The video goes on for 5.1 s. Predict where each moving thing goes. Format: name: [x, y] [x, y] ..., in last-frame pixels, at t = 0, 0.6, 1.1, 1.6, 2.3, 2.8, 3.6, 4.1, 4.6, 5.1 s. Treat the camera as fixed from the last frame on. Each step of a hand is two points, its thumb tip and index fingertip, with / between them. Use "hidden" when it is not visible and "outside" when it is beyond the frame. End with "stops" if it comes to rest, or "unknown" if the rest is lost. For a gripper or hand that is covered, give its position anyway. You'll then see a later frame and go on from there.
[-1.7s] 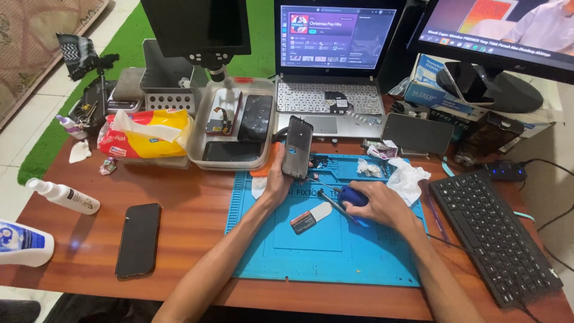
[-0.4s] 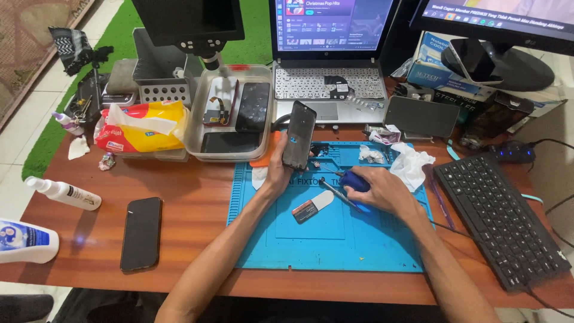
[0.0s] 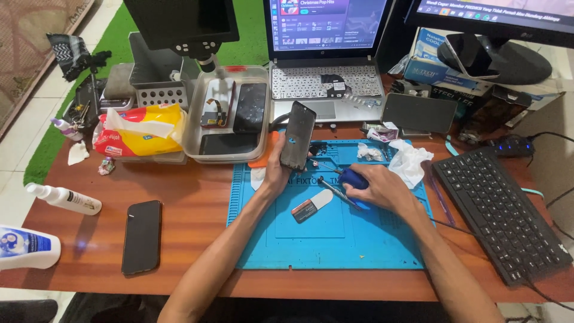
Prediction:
left hand: [280, 135]/[300, 133] [281, 136]/[299, 132] [279, 136]/[300, 138] [277, 136]/[301, 140] [273, 135]/[300, 139] [273, 134]/[298, 136] [272, 135]/[292, 129] [272, 135]/[283, 125] stops

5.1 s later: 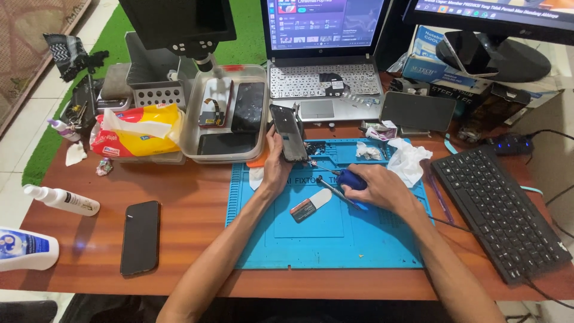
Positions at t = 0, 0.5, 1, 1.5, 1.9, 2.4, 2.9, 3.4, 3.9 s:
left hand: [274, 133]/[280, 121] [276, 133]/[277, 120] [277, 134]/[276, 121] [278, 133]/[275, 121] [282, 132]/[275, 119] [289, 140]/[285, 123] [307, 146]/[270, 128] [304, 142]/[264, 128] [309, 144]/[268, 126]
right hand: [338, 187]/[348, 179] [338, 187]/[348, 179] [337, 188]/[344, 178] [335, 188]/[343, 178] [336, 186]/[343, 176] [339, 177]/[349, 165] [341, 177]/[350, 166] [339, 181]/[349, 171] [338, 183]/[349, 173]

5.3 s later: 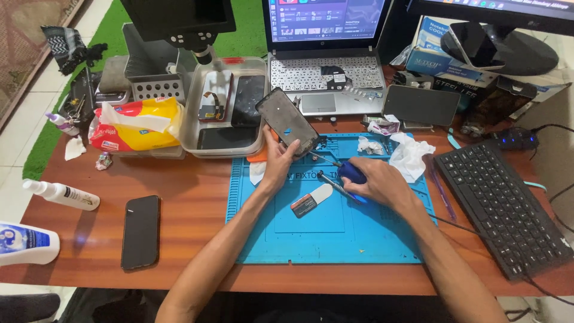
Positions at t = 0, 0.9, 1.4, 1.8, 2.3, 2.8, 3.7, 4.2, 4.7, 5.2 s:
left hand: [306, 140]/[268, 118] [307, 140]/[269, 117] [309, 141]/[269, 119] [312, 141]/[272, 117] [311, 140]/[271, 117] [310, 139]/[271, 116] [309, 140]/[273, 116] [310, 139]/[275, 115] [308, 137]/[272, 119] [302, 139]/[296, 132]

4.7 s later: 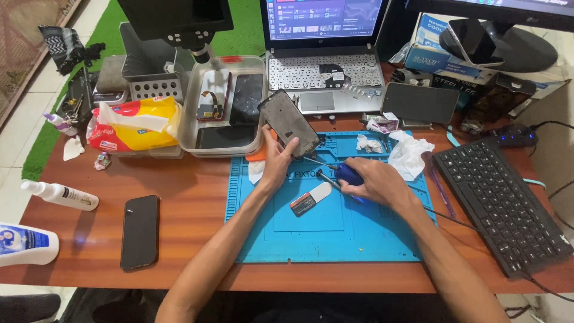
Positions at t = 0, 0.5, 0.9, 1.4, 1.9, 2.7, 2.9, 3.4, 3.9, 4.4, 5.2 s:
grey phone frame without screen: [289, 123] [289, 125] [288, 123] [282, 124] [280, 124] [280, 124] [280, 124] [279, 124] [280, 124] [300, 135] [333, 166]
blue electric rotary glue remover tool: [351, 174] [350, 173] [350, 171] [352, 168] [355, 167] [352, 171] [351, 172] [352, 171] [352, 171] [362, 158] [361, 159]
left hand: [306, 136]/[270, 118] [300, 138]/[295, 131] [300, 138]/[293, 128] [298, 138]/[289, 123] [296, 137]/[291, 126] [295, 137]/[288, 131] [296, 136]/[289, 129] [295, 138]/[288, 130] [294, 136]/[287, 132] [305, 140]/[302, 133] [329, 163]/[317, 171]
right hand: [336, 188]/[345, 169] [336, 188]/[345, 168] [337, 180]/[345, 166] [338, 173]/[347, 163] [339, 171]/[351, 163] [337, 179]/[347, 171] [336, 182]/[347, 170] [339, 180]/[349, 170] [338, 180]/[348, 171] [347, 165]/[361, 149] [342, 165]/[360, 147]

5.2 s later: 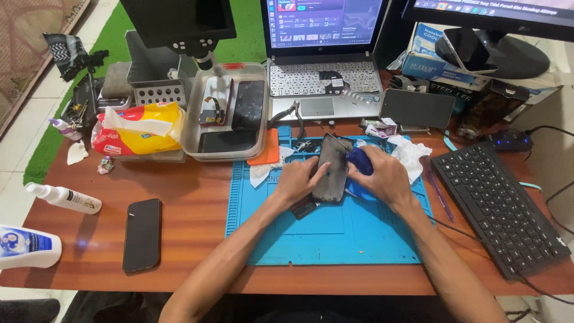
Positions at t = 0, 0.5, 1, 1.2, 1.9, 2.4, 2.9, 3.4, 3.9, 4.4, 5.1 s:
grey phone frame without screen: [333, 169] [334, 181] stops
blue electric rotary glue remover tool: [361, 161] [355, 167] [355, 170] [353, 172] [358, 170] [357, 170] [358, 171] [359, 172] [366, 169] [368, 169] [387, 156]
left hand: [329, 166]/[318, 174] [328, 169]/[318, 178] [318, 155]/[311, 147] [317, 153]/[313, 153] [314, 152]/[312, 151] [311, 151]/[308, 151] [310, 152]/[307, 155] [310, 154]/[308, 158] [316, 157]/[315, 163] [317, 160]/[314, 168] [313, 151]/[316, 151]
right hand: [342, 168]/[359, 151] [339, 174]/[351, 159] [339, 177]/[349, 160] [338, 182]/[346, 162] [342, 182]/[350, 160] [343, 183]/[350, 160] [343, 183]/[350, 162] [343, 184]/[350, 164] [350, 179]/[359, 160] [352, 181]/[366, 161] [370, 163]/[387, 151]

